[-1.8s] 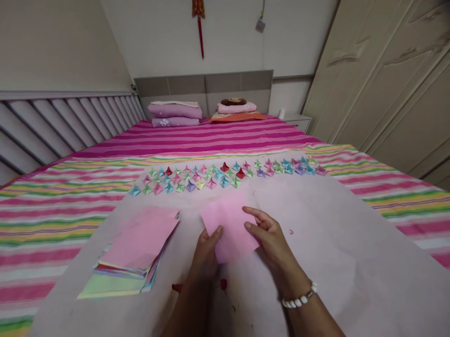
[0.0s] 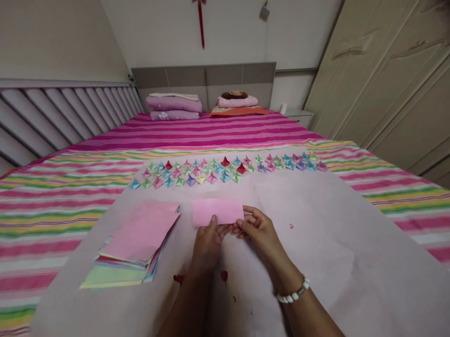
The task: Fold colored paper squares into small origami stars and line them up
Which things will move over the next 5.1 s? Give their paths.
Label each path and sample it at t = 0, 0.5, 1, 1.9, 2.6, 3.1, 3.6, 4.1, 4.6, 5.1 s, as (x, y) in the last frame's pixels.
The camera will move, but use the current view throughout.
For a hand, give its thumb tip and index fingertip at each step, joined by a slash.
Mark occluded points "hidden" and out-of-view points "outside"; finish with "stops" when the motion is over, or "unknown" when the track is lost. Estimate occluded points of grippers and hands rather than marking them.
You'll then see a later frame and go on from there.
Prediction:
pink origami paper: (218, 212) (222, 215) (222, 212) (228, 219) (242, 229) (242, 229) (243, 232) (245, 235) (249, 234) (244, 227)
left hand: (219, 215)/(227, 214) (223, 217)/(224, 214) (226, 217)/(230, 218) (234, 226)/(233, 228) (239, 228)/(226, 227) (237, 228)/(233, 215) (236, 226)/(235, 223) (238, 227)/(237, 230) (240, 228)/(236, 240) (234, 224)/(229, 240)
right hand: (236, 221)/(238, 208) (237, 228)/(228, 217) (239, 223)/(239, 222) (238, 225)/(238, 220) (242, 221)/(241, 222) (244, 220)/(243, 220) (244, 220)/(247, 204) (244, 216)/(246, 218) (246, 215)/(252, 220) (258, 206)/(251, 203)

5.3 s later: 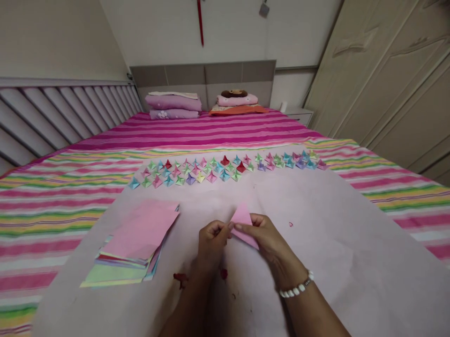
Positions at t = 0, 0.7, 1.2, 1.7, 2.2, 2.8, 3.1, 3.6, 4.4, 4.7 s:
pink origami paper: (243, 224) (235, 217) (240, 217) (229, 212) (230, 218) (239, 230) (239, 231) (241, 228) (229, 221) (225, 224)
left hand: (233, 221)/(229, 236) (223, 218)/(223, 229) (229, 221)/(228, 231) (217, 216)/(219, 225) (226, 218)/(228, 227) (233, 222)/(241, 232) (235, 224)/(241, 234) (233, 223)/(235, 235) (235, 225)/(226, 209) (232, 227)/(224, 211)
right hand: (238, 225)/(238, 223) (239, 229)/(244, 234) (238, 233)/(240, 237) (248, 220)/(244, 218) (238, 221)/(240, 231) (242, 216)/(242, 224) (243, 215)/(244, 224) (242, 221)/(240, 217) (236, 224)/(228, 220) (237, 226)/(226, 222)

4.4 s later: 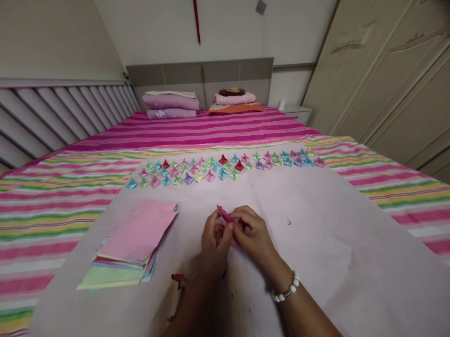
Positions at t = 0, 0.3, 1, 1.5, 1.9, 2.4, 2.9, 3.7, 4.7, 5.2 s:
pink origami paper: (227, 220) (223, 223) (228, 229) (215, 230) (233, 230) (239, 217) (239, 223) (252, 227) (254, 230) (238, 215)
left hand: (233, 224)/(224, 209) (230, 226)/(221, 210) (227, 228)/(222, 212) (220, 229)/(218, 216) (225, 230)/(227, 215) (236, 229)/(229, 213) (235, 229)/(229, 212) (239, 232)/(237, 226) (240, 234)/(241, 232) (230, 222)/(230, 227)
right hand: (234, 223)/(226, 219) (235, 225)/(224, 221) (237, 225)/(227, 221) (228, 234)/(213, 228) (242, 222)/(235, 217) (246, 213)/(246, 212) (240, 216)/(243, 214) (243, 229)/(241, 203) (243, 230)/(240, 209) (245, 214)/(238, 211)

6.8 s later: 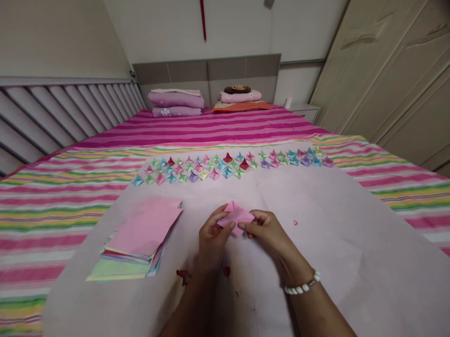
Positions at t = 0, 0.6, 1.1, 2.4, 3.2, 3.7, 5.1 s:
left hand: (233, 223)/(230, 213) (236, 227)/(236, 224) (232, 221)/(235, 221) (236, 224)/(237, 217) (231, 229)/(240, 220) (236, 224)/(237, 218) (236, 222)/(227, 213)
right hand: (237, 223)/(242, 226) (240, 219)/(245, 222) (241, 221)/(244, 221) (241, 219)/(244, 225) (244, 216)/(245, 227) (240, 219)/(243, 223) (238, 224)/(239, 222)

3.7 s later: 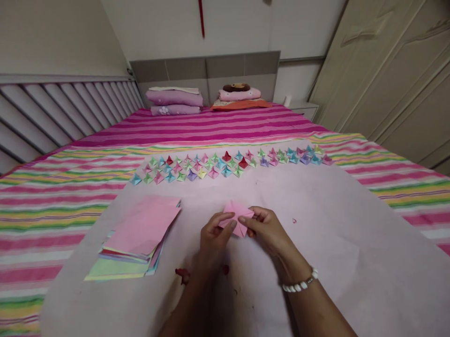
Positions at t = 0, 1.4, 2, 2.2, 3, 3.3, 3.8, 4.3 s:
pink origami paper: (236, 218) (233, 216) (243, 215) (244, 216) (241, 220) (244, 222) (238, 220) (238, 214)
left hand: (235, 222)/(235, 216) (235, 221)/(226, 212) (231, 219)/(226, 219) (238, 225)/(238, 218) (236, 223)/(238, 222) (237, 223)/(236, 225) (243, 227)/(237, 216) (238, 220)/(239, 224)
right hand: (239, 218)/(242, 221) (237, 223)/(238, 220) (241, 219)/(245, 219) (241, 221)/(244, 221) (239, 223)/(242, 207) (241, 222)/(245, 224) (239, 217)/(243, 217) (242, 213)/(245, 215)

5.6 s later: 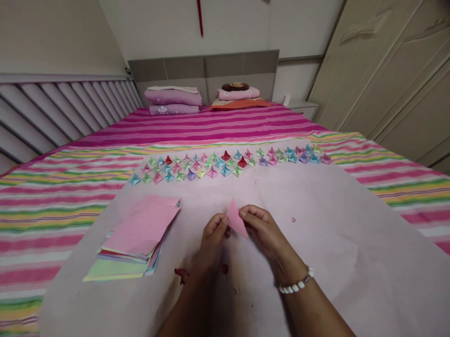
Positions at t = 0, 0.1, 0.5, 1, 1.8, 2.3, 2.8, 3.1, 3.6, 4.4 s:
pink origami paper: (236, 219) (236, 218) (236, 217) (232, 224) (237, 219) (230, 218) (227, 222) (227, 226) (229, 217) (234, 219)
left hand: (227, 217)/(229, 229) (227, 216)/(229, 229) (235, 221)/(224, 206) (228, 225)/(228, 211) (235, 223)/(236, 216) (233, 220)/(233, 215) (229, 218)/(229, 226) (222, 215)/(222, 232) (223, 215)/(218, 204) (232, 220)/(228, 214)
right hand: (239, 212)/(238, 217) (237, 215)/(237, 216) (236, 217)/(236, 220) (239, 223)/(230, 219) (244, 213)/(239, 211) (232, 223)/(240, 228) (225, 234)/(235, 239) (226, 232)/(232, 244) (230, 222)/(235, 236) (236, 220)/(236, 211)

